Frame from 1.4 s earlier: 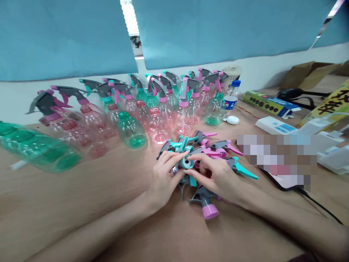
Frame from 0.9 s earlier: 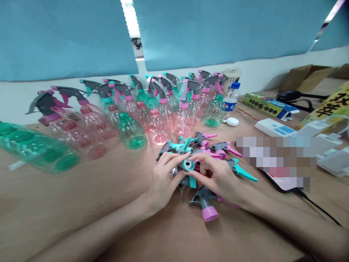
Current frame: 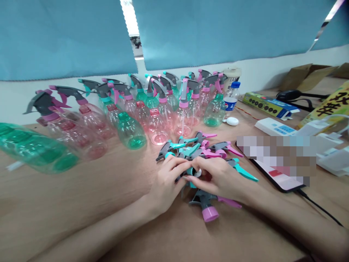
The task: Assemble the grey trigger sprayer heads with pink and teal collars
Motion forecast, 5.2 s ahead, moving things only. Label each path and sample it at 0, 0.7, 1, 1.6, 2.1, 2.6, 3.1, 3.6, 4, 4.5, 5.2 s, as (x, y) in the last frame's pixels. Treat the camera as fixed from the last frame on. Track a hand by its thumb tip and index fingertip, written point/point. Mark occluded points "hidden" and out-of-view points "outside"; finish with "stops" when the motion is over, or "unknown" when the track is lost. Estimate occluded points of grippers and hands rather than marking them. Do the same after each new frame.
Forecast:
grey sprayer head with teal collar: (189, 172) (184, 166) (183, 167) (182, 174) (184, 169) (184, 171) (184, 170) (185, 169) (185, 170) (184, 170) (179, 171)
small white gasket: (197, 172) (197, 161) (196, 163) (193, 166) (191, 168) (190, 169) (191, 167) (191, 168) hidden hidden (185, 165)
left hand: (188, 172)/(194, 167) (190, 169)/(190, 158) (189, 171)/(189, 162) (192, 174)/(193, 164) (189, 172)/(187, 160) (189, 173)/(192, 164) (188, 171)/(192, 161) (189, 171)/(192, 161) (191, 173)/(193, 163) (188, 170)/(191, 162) (185, 169)/(186, 156)
right hand: (190, 179)/(195, 176) (197, 161)/(195, 155) (207, 153)/(203, 151) (194, 167)/(185, 169) (200, 167)/(195, 167) (199, 168)/(194, 168) (198, 168)/(195, 166) (194, 169)/(193, 168) (193, 169)/(192, 168) (193, 169)/(191, 175) (196, 173)/(187, 164)

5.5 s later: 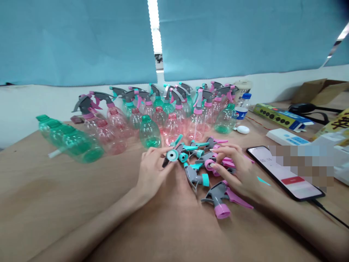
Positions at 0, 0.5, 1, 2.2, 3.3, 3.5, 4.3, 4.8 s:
grey sprayer head with teal collar: (171, 156) (168, 165) (176, 159) stops
grey sprayer head with pink collar: hidden hidden hidden hidden hidden hidden (189, 185) (179, 169)
grey sprayer head with pink collar: (219, 197) (219, 197) (219, 197) (229, 186) (231, 189) stops
small white gasket: (172, 156) (171, 163) hidden hidden hidden hidden hidden hidden
left hand: (174, 160)/(174, 151) (170, 168)/(171, 158) (205, 182)/(209, 174) (204, 180)/(200, 156) (183, 184)/(190, 175) (182, 185)/(189, 176) (188, 194)/(190, 175) (176, 176)/(176, 167)
right hand: (215, 163)/(212, 153) (218, 166)/(212, 162) (234, 223)/(226, 180) (221, 174)/(216, 154) (218, 169)/(211, 157) (216, 164)/(215, 149) (195, 192)/(188, 187) (204, 143)/(208, 138)

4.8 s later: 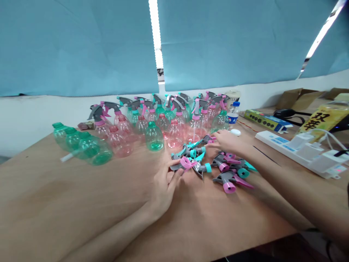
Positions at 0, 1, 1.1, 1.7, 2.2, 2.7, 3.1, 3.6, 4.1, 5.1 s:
grey sprayer head with pink collar: (183, 164) (175, 161) (175, 163) (177, 168) (180, 171) (183, 173) (184, 175) (182, 174) (180, 169) (183, 174)
grey sprayer head with pink collar: (226, 181) (219, 181) (218, 181) hidden hidden hidden hidden hidden (217, 181) hidden
small white gasket: hidden (176, 159) (177, 161) (179, 167) (181, 171) (184, 172) (186, 174) (190, 165) (193, 156) (186, 171)
left hand: (181, 170)/(180, 163) (178, 166)/(179, 159) (179, 167)/(178, 159) (182, 173)/(180, 164) (184, 176)/(185, 166) (185, 178)/(187, 169) (188, 178)/(188, 171) (188, 177)/(189, 168) (184, 173)/(184, 162) (189, 177)/(187, 166)
right hand: (202, 144)/(206, 140) (205, 171)/(205, 156) (203, 166)/(204, 157) (181, 176)/(182, 169) (184, 177)/(182, 173) (185, 180)/(184, 171) (186, 179)/(187, 174) (188, 176)/(189, 179) (194, 156)/(192, 154) (189, 170)/(187, 172)

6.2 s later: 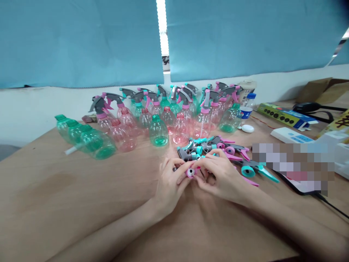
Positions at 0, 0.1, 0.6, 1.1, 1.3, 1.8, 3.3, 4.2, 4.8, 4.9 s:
grey sprayer head with teal collar: (185, 154) (185, 154) (185, 154) (185, 154) (185, 154) (185, 154) (182, 156) (191, 167) (194, 170) (194, 170)
grey sprayer head with pink collar: (189, 172) (189, 172) (191, 174) (195, 179) (193, 176) (132, 171) (121, 183) stops
small white gasket: (191, 172) (191, 171) (194, 173) (194, 175) (195, 175) (132, 170) (127, 186) stops
left hand: (189, 173)/(194, 163) (190, 173)/(194, 164) (193, 175)/(195, 169) (198, 179)/(198, 173) (198, 178)/(197, 169) (139, 176)/(139, 165) (183, 161)/(184, 156) (195, 172)/(197, 161) (199, 176)/(202, 166) (198, 177)/(202, 166)
right hand: (199, 173)/(193, 172) (198, 172)/(194, 172) (198, 174)/(195, 175) (199, 176)/(201, 174) (200, 172)/(198, 165) (202, 174)/(202, 169) (231, 198)/(224, 179) (198, 173)/(194, 167) (202, 171)/(197, 169) (202, 171)/(197, 170)

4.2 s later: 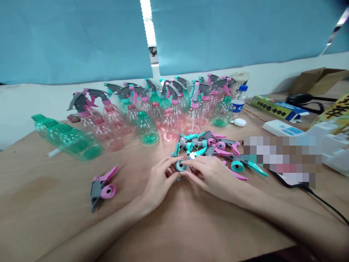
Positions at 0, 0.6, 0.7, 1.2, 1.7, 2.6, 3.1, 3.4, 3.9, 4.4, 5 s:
grey sprayer head with teal collar: (179, 167) (182, 170) stops
small white gasket: (181, 166) (184, 169) (184, 169) (186, 171) (188, 169) (191, 165) (191, 158) (191, 157) (189, 167) (186, 170) (185, 169)
left hand: (183, 172)/(185, 160) (187, 176)/(190, 165) (187, 176)/(190, 165) (187, 177)/(191, 172) (189, 178)/(190, 179) (187, 177)/(192, 165) (186, 176)/(191, 164) stops
right hand: (186, 173)/(182, 167) (189, 171)/(185, 169) (189, 171)/(185, 170) (188, 178)/(186, 174) (184, 180)/(190, 179) (190, 165)/(198, 174) (193, 160)/(189, 158) (194, 157)/(192, 167) (190, 166)/(185, 164) (189, 167)/(190, 167) (195, 172)/(192, 171)

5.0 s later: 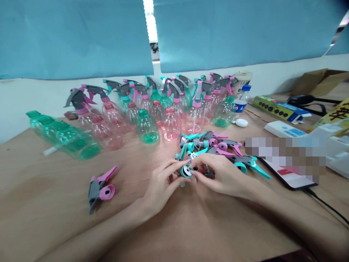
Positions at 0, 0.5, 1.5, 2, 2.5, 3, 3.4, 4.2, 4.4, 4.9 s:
grey sprayer head with teal collar: (184, 172) (184, 173) (185, 173) (184, 173) (184, 174) (184, 174) (184, 175) (184, 172) (184, 172) (170, 172)
small white gasket: (187, 170) (186, 171) (187, 172) hidden hidden hidden hidden (186, 171) (185, 171) (173, 171)
left hand: (187, 177)/(191, 164) (187, 179)/(191, 165) (186, 178)/(191, 167) (187, 179)/(191, 166) (188, 179)/(192, 165) (188, 178)/(191, 168) (186, 178)/(191, 168) (188, 178)/(189, 168) (188, 178)/(188, 167) (172, 177)/(177, 163)
right hand: (196, 173)/(193, 172) (195, 176)/(194, 174) (193, 176)/(192, 172) (192, 176)/(187, 171) (194, 175)/(190, 173) (190, 175)/(190, 174) (194, 177)/(192, 176) (191, 177)/(191, 179) (191, 176)/(192, 177) (192, 173)/(188, 166)

